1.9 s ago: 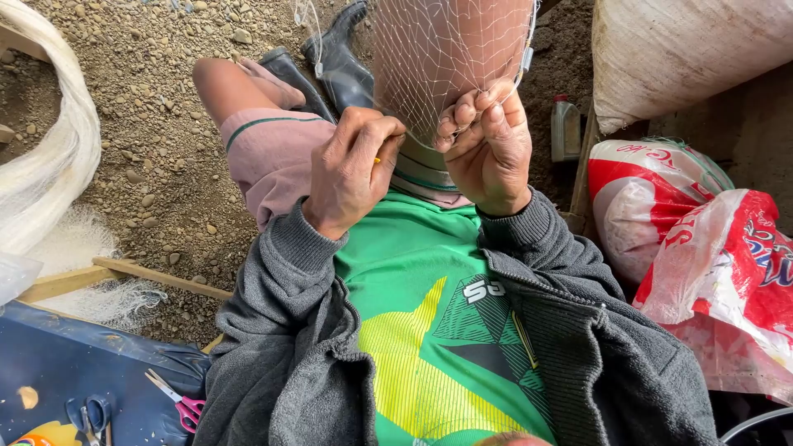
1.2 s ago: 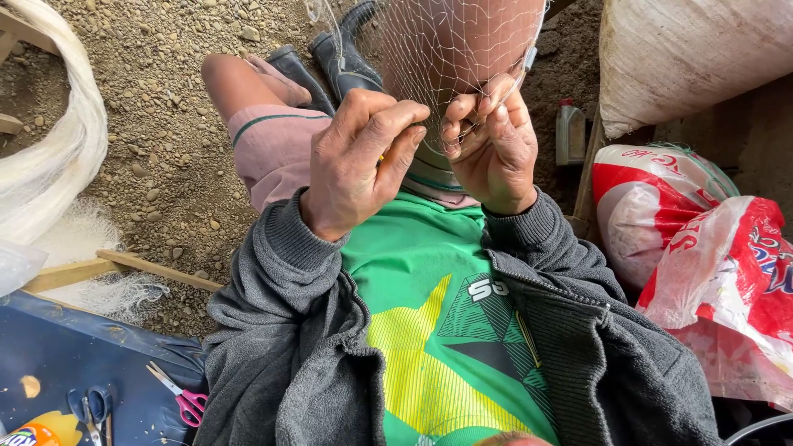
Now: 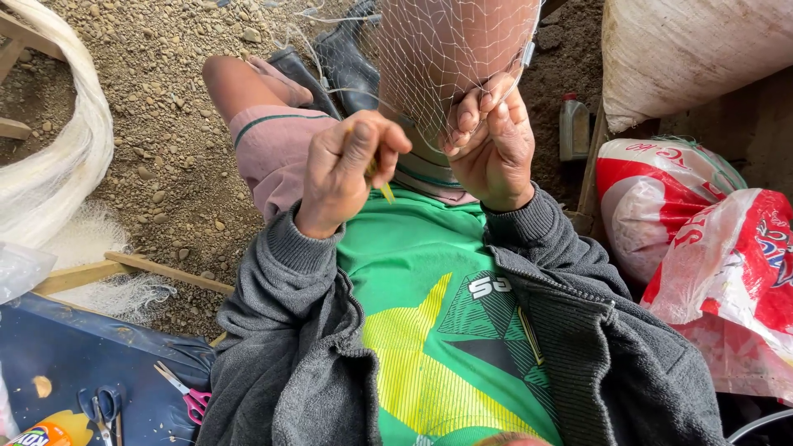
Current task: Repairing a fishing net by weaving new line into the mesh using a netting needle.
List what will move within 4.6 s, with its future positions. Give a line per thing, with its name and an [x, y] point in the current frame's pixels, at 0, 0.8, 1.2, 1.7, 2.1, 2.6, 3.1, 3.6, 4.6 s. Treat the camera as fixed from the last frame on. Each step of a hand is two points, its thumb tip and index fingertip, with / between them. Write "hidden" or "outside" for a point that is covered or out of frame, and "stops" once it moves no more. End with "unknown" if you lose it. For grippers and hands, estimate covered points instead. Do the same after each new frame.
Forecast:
yellow netting needle: [375, 177] [392, 134] [360, 94] [389, 89] [444, 111] [471, 227] [374, 161] [371, 124] [355, 148]
white mesh fishing net: [452, 59] [454, 56] [452, 54] [455, 38] [459, 19] [462, 38] [456, 45] [452, 43] [450, 47]
left hand: [368, 126]/[404, 149] [395, 138]/[396, 123] [370, 72]/[395, 82] [436, 103]/[435, 78] [481, 110]/[489, 102] [492, 262]/[493, 251] [384, 166]/[388, 137] [394, 87]/[398, 55] [412, 143]/[413, 145]
right hand: [495, 111]/[489, 107] [492, 119]/[469, 74] [477, 120]/[465, 116] [478, 113]/[468, 114] [459, 141]/[477, 122] [455, 137]/[476, 128] [444, 131]/[469, 120] [444, 132]/[470, 122] [432, 134]/[459, 123]

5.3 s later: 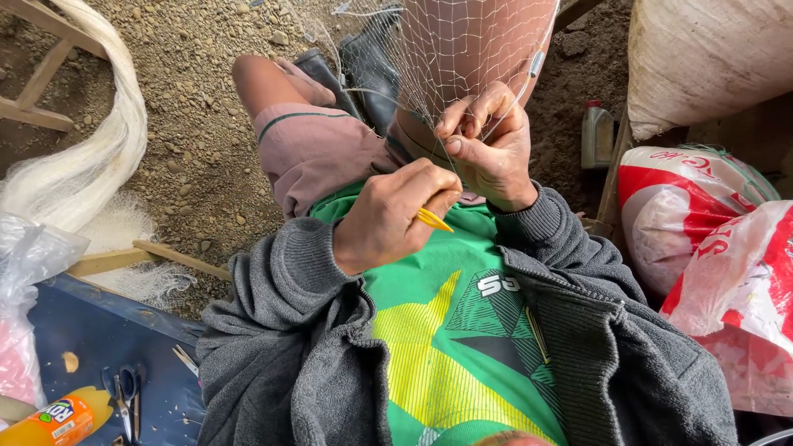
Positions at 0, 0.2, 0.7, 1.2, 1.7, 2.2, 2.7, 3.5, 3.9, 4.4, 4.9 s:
yellow netting needle: [421, 214] [434, 223] [436, 230] [443, 248] [460, 241] [450, 229] [398, 249] [442, 269] [457, 263] [471, 244] [475, 238]
white mesh fishing net: [468, 59] [466, 60] [467, 61] [466, 57] [468, 59] [465, 64] [465, 67] [471, 75] [467, 77] [470, 67] [469, 57]
left hand: [457, 190]/[461, 190] [460, 193]/[456, 193] [458, 199]/[470, 204] [454, 215]/[482, 227] [485, 221]/[506, 213] [469, 197]/[480, 204] [424, 209]/[436, 182] [460, 241]/[486, 230] [479, 243]/[502, 238] [499, 224]/[511, 217] [501, 230]/[519, 210]
right hand: [440, 141]/[475, 130] [449, 147]/[475, 129] [445, 145]/[480, 128] [449, 148]/[484, 133] [441, 147]/[480, 142] [438, 157]/[477, 133] [442, 147]/[480, 136] [454, 157]/[491, 142] [457, 157]/[493, 136] [467, 153]/[505, 141] [459, 151]/[499, 144]

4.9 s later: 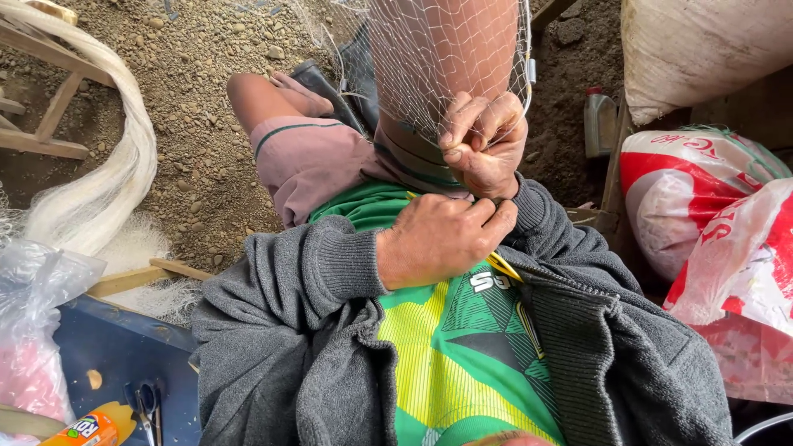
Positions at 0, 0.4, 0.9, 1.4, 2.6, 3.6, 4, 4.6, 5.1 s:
yellow netting needle: [468, 238] [466, 243] [366, 194] [373, 136] [444, 132] [339, 116] [341, 114] [350, 116] [348, 107]
left hand: [494, 228]/[510, 207] [477, 229]/[520, 203] [401, 216]/[400, 143] [404, 122]/[411, 121] [483, 140]/[486, 136] [378, 117]/[386, 114] [382, 116]/[387, 119] [389, 119]/[393, 118] [384, 108]/[394, 109]
right hand: [444, 153]/[484, 143] [447, 141]/[487, 135] [463, 130]/[494, 125] [453, 134]/[488, 126] [468, 148]/[473, 129] [438, 128]/[475, 117] [451, 123]/[483, 112] [460, 119]/[490, 109] [458, 120]/[486, 110]

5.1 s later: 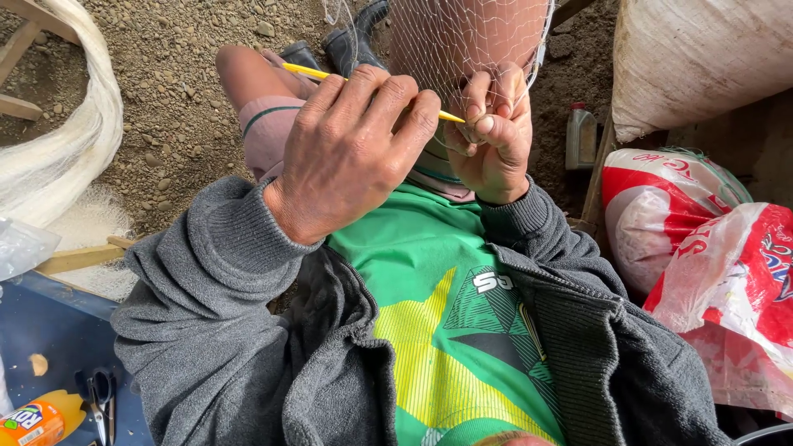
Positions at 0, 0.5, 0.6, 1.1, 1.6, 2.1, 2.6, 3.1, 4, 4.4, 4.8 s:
yellow netting needle: [373, 92] [385, 103] [391, 108] [397, 108] [397, 109] [384, 106] [376, 119] [367, 139] [417, 190] [416, 262] [361, 197]
left hand: [410, 97]/[420, 100] [417, 98]/[425, 106] [415, 104]/[430, 111] [423, 102]/[433, 110] [423, 101]/[434, 105] [412, 102]/[428, 106] [410, 121]/[419, 124] [407, 144]/[416, 140] [455, 218]/[455, 216] [402, 291]/[426, 297] [389, 198]/[392, 163]
right hand: [474, 119]/[501, 112] [473, 121]/[500, 112] [474, 119]/[500, 111] [472, 120]/[498, 112] [471, 121]/[497, 115] [468, 122]/[495, 115] [466, 121]/[496, 117] [469, 118]/[497, 114] [463, 128]/[494, 120] [463, 122]/[496, 115] [457, 128]/[491, 120]

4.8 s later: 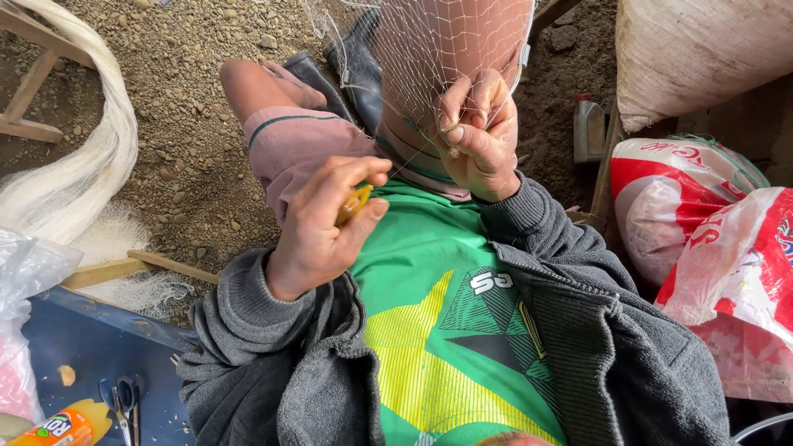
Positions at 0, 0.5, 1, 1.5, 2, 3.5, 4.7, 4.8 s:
yellow netting needle: [354, 202] [400, 228] [383, 212] [329, 165] [325, 121] [383, 206] [357, 193] [341, 180]
white mesh fishing net: [451, 55] [448, 62] [449, 65] [449, 65] [449, 70] [444, 49] [454, 33] [455, 38]
left hand: [382, 202]/[383, 167] [416, 222]/[438, 202] [404, 204]/[418, 183] [370, 159]/[370, 143] [366, 110]/[365, 106] [414, 184]/[422, 177] [394, 168]/[403, 163] [375, 156]/[385, 148]
right hand: [447, 129]/[482, 118] [439, 144]/[474, 134] [442, 144]/[476, 131] [455, 146]/[483, 129] [476, 164]/[480, 134] [434, 137]/[424, 142] [464, 121]/[444, 135] [480, 117]/[460, 132]

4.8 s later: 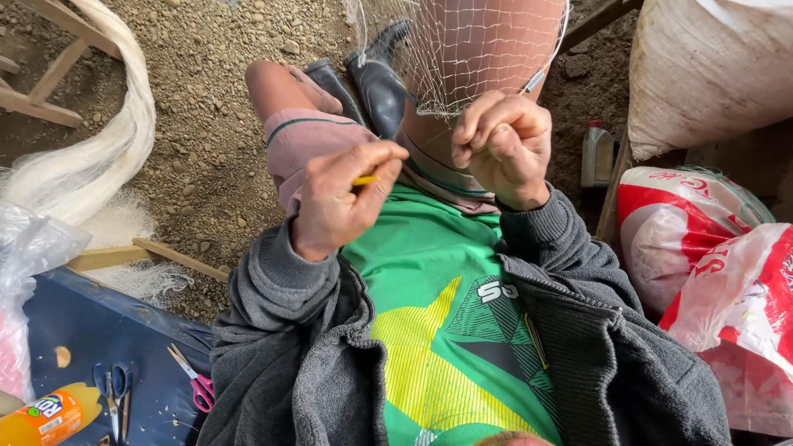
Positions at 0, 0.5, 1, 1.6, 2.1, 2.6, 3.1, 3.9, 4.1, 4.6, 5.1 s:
yellow netting needle: [361, 181] [353, 159] [428, 139] [428, 142] [422, 134] [381, 158] [368, 212] [365, 210] [352, 152] [398, 107] [417, 81]
left hand: [396, 160]/[406, 154] [391, 133]/[404, 127] [461, 123]/[488, 115] [462, 128]/[475, 130] [452, 118]/[462, 120] [421, 138]/[427, 113] [410, 185]/[427, 163] [409, 204]/[435, 180] [380, 157]/[388, 99] [435, 109]/[448, 106] [447, 83]/[467, 88]
right hand: [499, 132]/[477, 145] [505, 138]/[490, 152] [540, 142]/[519, 155] [521, 158]/[508, 171] [519, 146]/[505, 162] [522, 138]/[499, 148] [449, 176]/[424, 126] [505, 122]/[462, 88] [513, 123]/[494, 124] [513, 128]/[506, 100] [504, 128]/[495, 103]

